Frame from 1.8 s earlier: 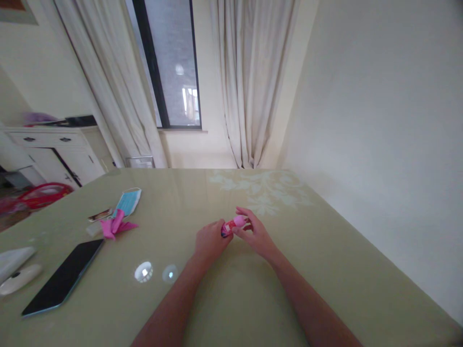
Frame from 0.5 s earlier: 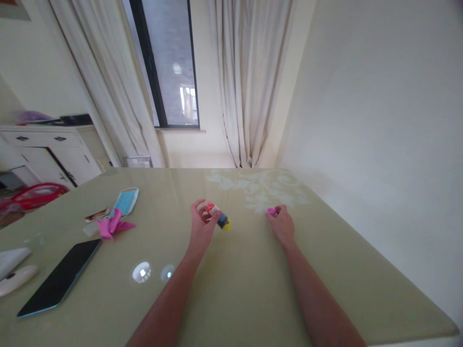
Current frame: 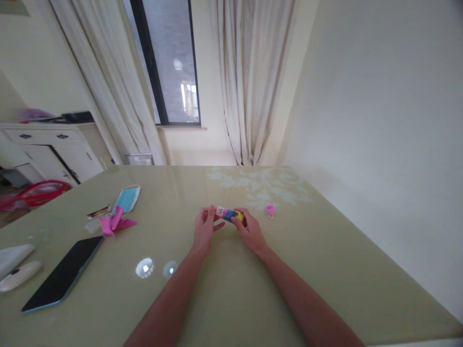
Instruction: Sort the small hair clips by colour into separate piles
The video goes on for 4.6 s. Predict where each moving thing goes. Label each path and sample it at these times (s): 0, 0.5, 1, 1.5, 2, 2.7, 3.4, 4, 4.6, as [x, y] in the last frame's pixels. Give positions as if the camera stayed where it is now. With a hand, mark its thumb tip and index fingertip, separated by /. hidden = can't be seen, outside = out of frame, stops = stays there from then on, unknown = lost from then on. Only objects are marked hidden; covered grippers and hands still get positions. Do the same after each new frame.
clear tube of coloured hair clips: [229, 215] [235, 211] [237, 214] [237, 210] [238, 210] [235, 209] [229, 210] [227, 210] [235, 205]
left hand: [214, 204]/[216, 211] [222, 213]/[221, 213] [227, 217]/[225, 219] [221, 210]/[224, 213] [221, 211]/[222, 215] [218, 209]/[223, 211] [217, 208]/[221, 210] [211, 209]/[216, 210] [211, 207]/[212, 211]
right hand: [232, 218]/[233, 212] [243, 210]/[244, 203] [243, 210]/[243, 204] [243, 211]/[246, 200] [244, 210]/[246, 200] [240, 211]/[242, 194] [235, 210]/[237, 195] [233, 212]/[234, 196] [241, 206]/[244, 193]

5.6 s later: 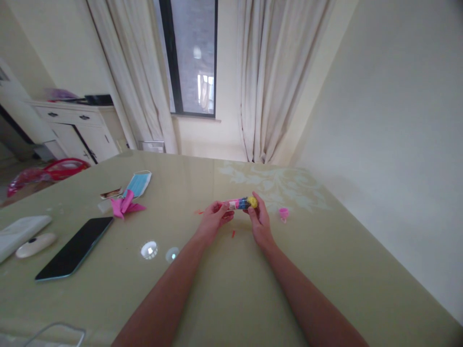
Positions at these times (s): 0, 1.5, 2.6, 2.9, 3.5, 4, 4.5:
bunch of red hair clips: hidden hidden [224, 207] [223, 220] [211, 213] stops
right hand: [250, 206]/[252, 192] [249, 207]/[250, 193] [253, 205]/[255, 192] [254, 206]/[258, 191] [256, 205]/[257, 192] [257, 206]/[258, 191] [258, 206]/[266, 192]

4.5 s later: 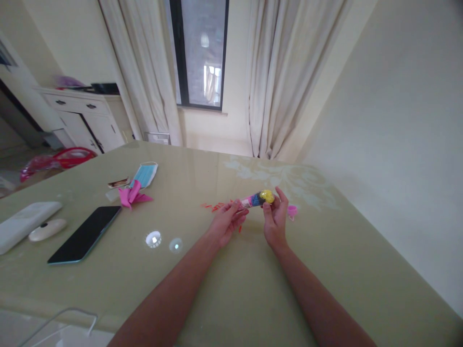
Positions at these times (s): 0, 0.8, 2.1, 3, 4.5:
clear tube of coloured hair clips: [257, 200] [257, 198] [224, 190] [234, 193] [231, 193]
bunch of pink hair clips: hidden hidden [238, 198] [246, 203] [246, 204]
left hand: [240, 200]/[241, 204] [243, 201]/[239, 201] [237, 194]/[233, 194] [246, 202]/[242, 195] [241, 200]/[239, 194]
right hand: [267, 202]/[275, 188] [262, 202]/[271, 188] [241, 211]/[239, 200] [245, 208]/[244, 211] [247, 207]/[244, 208]

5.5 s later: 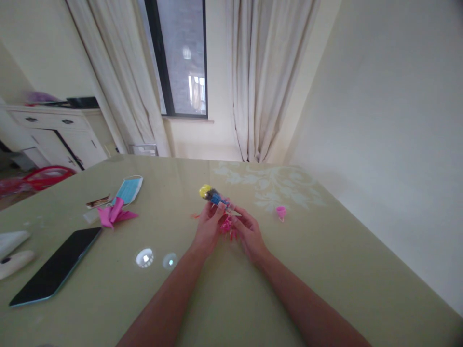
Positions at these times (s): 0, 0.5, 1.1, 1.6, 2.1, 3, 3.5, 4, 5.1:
clear tube of coloured hair clips: [214, 198] [223, 201] [223, 201] [216, 198] [222, 200] [218, 198] [225, 202] [221, 199] [218, 199]
left hand: [225, 204]/[223, 198] [232, 209]/[230, 201] [232, 210]/[229, 199] [227, 206]/[224, 198] [231, 209]/[228, 199] [229, 206]/[227, 199] [235, 211]/[233, 202] [231, 208]/[228, 199] [229, 206]/[226, 199]

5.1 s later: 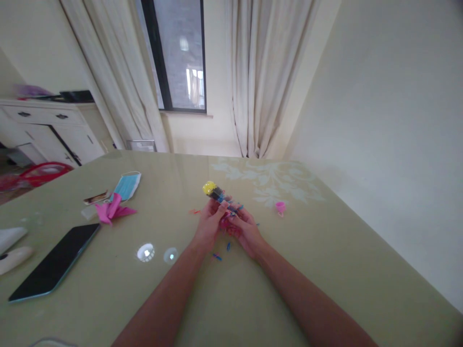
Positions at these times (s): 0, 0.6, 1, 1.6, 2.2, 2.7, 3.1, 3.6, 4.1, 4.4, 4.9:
clear tube of coloured hair clips: [217, 195] [224, 196] [214, 192] [216, 193] [213, 191] [240, 206] [251, 199] [253, 200] [252, 200] stops
bunch of blue hair clips: [233, 210] [234, 215] [232, 211] [233, 215] [230, 229] stops
left hand: [228, 202]/[226, 195] [235, 206]/[233, 196] [225, 199]/[223, 193] [227, 200]/[226, 196] [221, 198]/[217, 192] [234, 214]/[233, 203] [237, 208]/[231, 209] [236, 206]/[233, 205] [241, 210]/[240, 205] [242, 210]/[238, 210] [245, 210]/[242, 208]
right hand: [228, 217]/[227, 206] [224, 227]/[225, 202] [224, 220]/[227, 204] [223, 220]/[222, 205] [229, 225]/[222, 211] [237, 208]/[245, 189] [252, 197]/[262, 182] [255, 196]/[266, 181] [255, 195]/[262, 183] [255, 195]/[262, 184] [254, 196]/[257, 185]

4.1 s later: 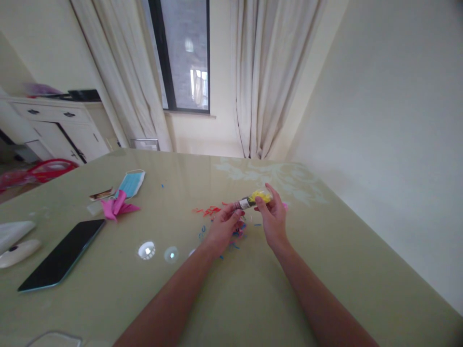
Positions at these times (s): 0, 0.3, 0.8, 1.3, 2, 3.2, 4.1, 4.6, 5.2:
left hand: [243, 210]/[242, 205] [244, 210]/[240, 210] [247, 210]/[244, 208] [244, 208]/[242, 206] [244, 209]/[239, 206] [252, 214]/[248, 210] [253, 216]/[249, 208] [254, 219]/[249, 208] [241, 210]/[236, 209]
right hand: [258, 196]/[265, 183] [258, 196]/[264, 184] [256, 197]/[260, 186] [256, 197]/[258, 188] [257, 197]/[259, 188] [252, 199]/[253, 189] [254, 198]/[257, 188] [259, 196]/[264, 184] [251, 204]/[258, 186]

